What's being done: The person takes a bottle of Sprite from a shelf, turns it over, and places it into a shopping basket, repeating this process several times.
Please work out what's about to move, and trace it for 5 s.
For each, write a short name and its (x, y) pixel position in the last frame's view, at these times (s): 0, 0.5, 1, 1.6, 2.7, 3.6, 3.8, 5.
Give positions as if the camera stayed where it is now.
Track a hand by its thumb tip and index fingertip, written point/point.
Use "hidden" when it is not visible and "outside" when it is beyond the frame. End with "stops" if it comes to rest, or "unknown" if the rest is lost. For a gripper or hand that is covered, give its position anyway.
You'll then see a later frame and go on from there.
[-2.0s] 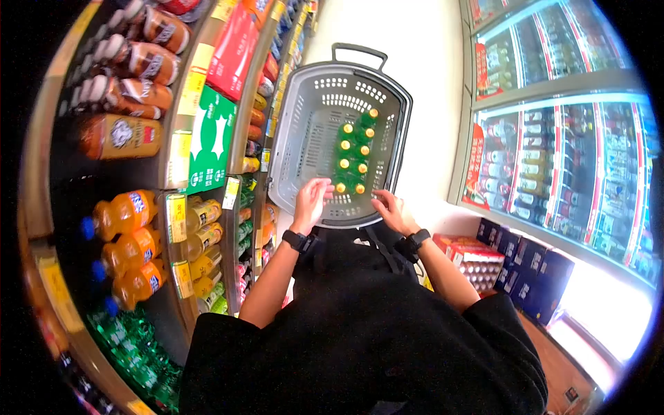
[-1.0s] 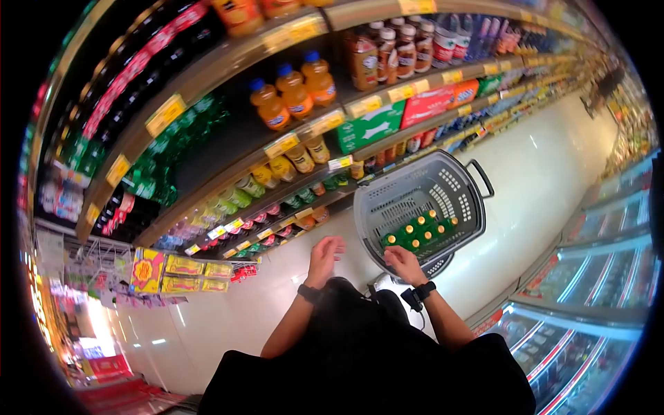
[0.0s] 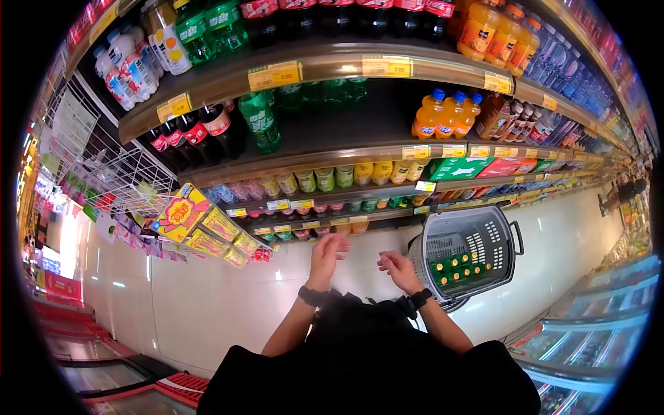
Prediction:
left hand: (337, 237)/(345, 236) (307, 237)/(317, 235) (309, 238)/(318, 238) (332, 217)/(339, 216) (359, 105)/(362, 102) (344, 105)/(348, 103) (346, 106)/(350, 103) (351, 106)/(351, 104)
right hand: (383, 258)/(380, 255) (357, 261)/(356, 258) (357, 261)/(356, 257) (378, 231)/(376, 226) (377, 115)/(375, 113) (366, 122)/(370, 111) stops

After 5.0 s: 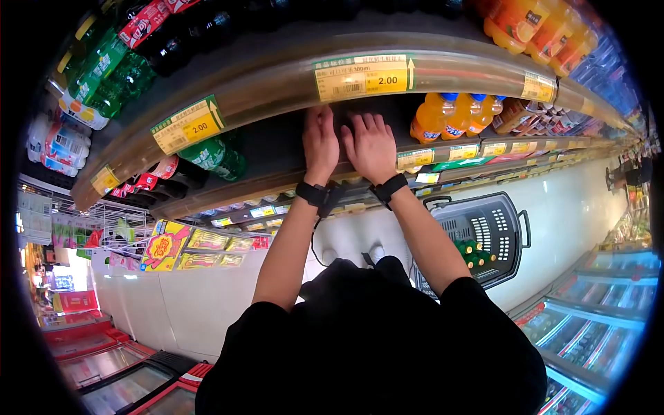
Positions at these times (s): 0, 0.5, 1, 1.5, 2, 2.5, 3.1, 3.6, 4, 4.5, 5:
green Sprite bottle with yellow cap: hidden hidden hidden hidden hidden hidden (350, 117) (367, 132) (378, 178) (423, 253) (486, 315)
left hand: (325, 109)/(327, 102) (325, 109)/(327, 102) (326, 109)/(327, 103) (327, 107)/(327, 99) (335, 97)/(339, 91) (331, 96)/(335, 91) (325, 111)/(333, 100) (347, 141)/(346, 127) (354, 208)/(351, 191) (392, 264)/(398, 244) (459, 323)/(471, 304)
right hand: (347, 131)/(353, 117) (347, 130)/(352, 119) (346, 131)/(353, 122) (347, 130)/(353, 117) (345, 94)/(344, 84) (329, 93)/(331, 82) (353, 99)/(362, 86) (363, 134)/(371, 131) (371, 206)/(378, 194) (402, 281)/(421, 259) (463, 338)/(485, 318)

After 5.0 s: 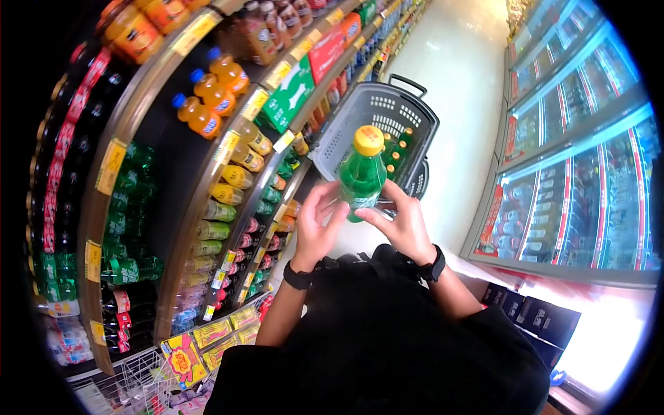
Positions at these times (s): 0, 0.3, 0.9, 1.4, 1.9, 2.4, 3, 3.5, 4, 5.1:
green Sprite bottle with yellow cap: (363, 174) (420, 173) (445, 157) (422, 134) (402, 122) (428, 107) (438, 109) (428, 101) (413, 108) (418, 94)
left hand: (347, 207)/(339, 182) (405, 206)/(396, 181) (431, 182)/(424, 159) (408, 154)/(405, 135) (390, 139)/(384, 124) (428, 127)/(415, 115) (446, 129)/(428, 120) (434, 122)/(416, 111) (417, 128)/(400, 118) (438, 102)/(413, 103)
right hand: (358, 213)/(373, 177) (418, 210)/(427, 179) (440, 188)/(452, 160) (418, 154)/(425, 138) (409, 145)/(410, 128) (444, 125)/(439, 105) (458, 123)/(446, 105) (445, 119)/(434, 101) (430, 120)/(419, 103) (434, 97)/(412, 91)

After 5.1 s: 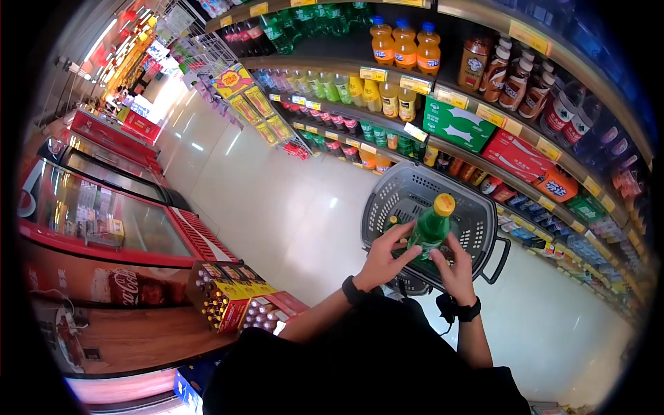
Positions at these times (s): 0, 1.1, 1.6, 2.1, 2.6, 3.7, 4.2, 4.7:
green Sprite bottle with yellow cap: (431, 229) (460, 196) (459, 206) (449, 217) (442, 227) (438, 236) stops
left hand: (419, 251)/(415, 221) (447, 192)/(452, 187) (455, 200)/(453, 200) (451, 201)/(441, 207) (443, 212)/(440, 219) (441, 223)/(440, 224) (445, 221)/(441, 222) (438, 210)/(436, 210)
right hand: (432, 252)/(440, 227) (459, 210)/(470, 196) (471, 207)/(465, 207) (463, 211)/(456, 216) (452, 220)/(448, 222) (450, 221)/(446, 227) (455, 217)/(455, 225) (489, 252)/(500, 245)

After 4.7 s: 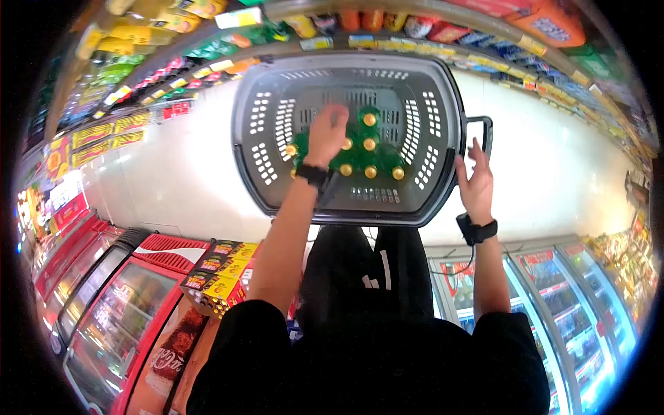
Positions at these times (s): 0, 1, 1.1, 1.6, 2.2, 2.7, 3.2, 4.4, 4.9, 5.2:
gray plastic shopping basket: (349, 140) (344, 138) (343, 138) (343, 141) (340, 152) (333, 159) (334, 158) (301, 177) (286, 176) (270, 180)
left hand: (344, 112)/(343, 110) (279, 200)/(279, 199) (277, 201)/(276, 201) (281, 208)/(282, 207) (265, 202)/(266, 200) (287, 210)/(285, 207) (329, 218)/(322, 214) (283, 249)/(279, 247) (262, 246)/(266, 243) (247, 245)/(249, 244)
right hand: (460, 158)/(476, 139) (448, 145)/(460, 144) (449, 146)/(461, 144) (449, 143)/(462, 142) (442, 175)/(455, 176) (431, 198)/(445, 196) (427, 138)/(430, 110) (391, 177)/(405, 180) (358, 170)/(363, 161) (338, 178)/(343, 170)

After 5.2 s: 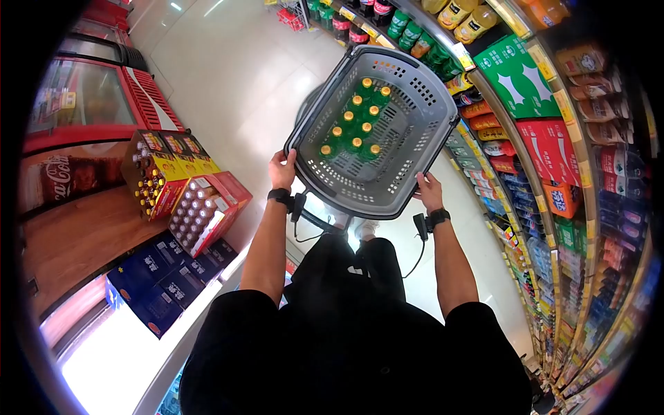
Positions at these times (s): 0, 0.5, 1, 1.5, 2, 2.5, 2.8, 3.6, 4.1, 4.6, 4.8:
gray plastic shopping basket: (371, 132) (346, 115) (331, 100) (313, 87) (292, 73) (276, 58) (271, 51) (249, 34) (239, 28) (230, 26) (225, 26)
left hand: (294, 150)/(286, 152) (273, 148)/(263, 142) (262, 143)/(247, 135) (248, 131)/(232, 122) (232, 114)/(217, 105) (216, 98)/(205, 90) (209, 90)/(199, 83) (197, 69)/(188, 66) (191, 67)/(181, 65) (183, 65)/(175, 67) (182, 66)/(175, 69)
right hand: (418, 173)/(416, 173) (392, 155)/(395, 159) (371, 141)/(375, 147) (348, 127)/(353, 138) (325, 111)/(333, 121) (299, 94)/(309, 107) (287, 86)/(298, 99) (264, 62)/(276, 76) (258, 51)/(269, 63) (256, 46)/(267, 51) (251, 40)/(264, 46)

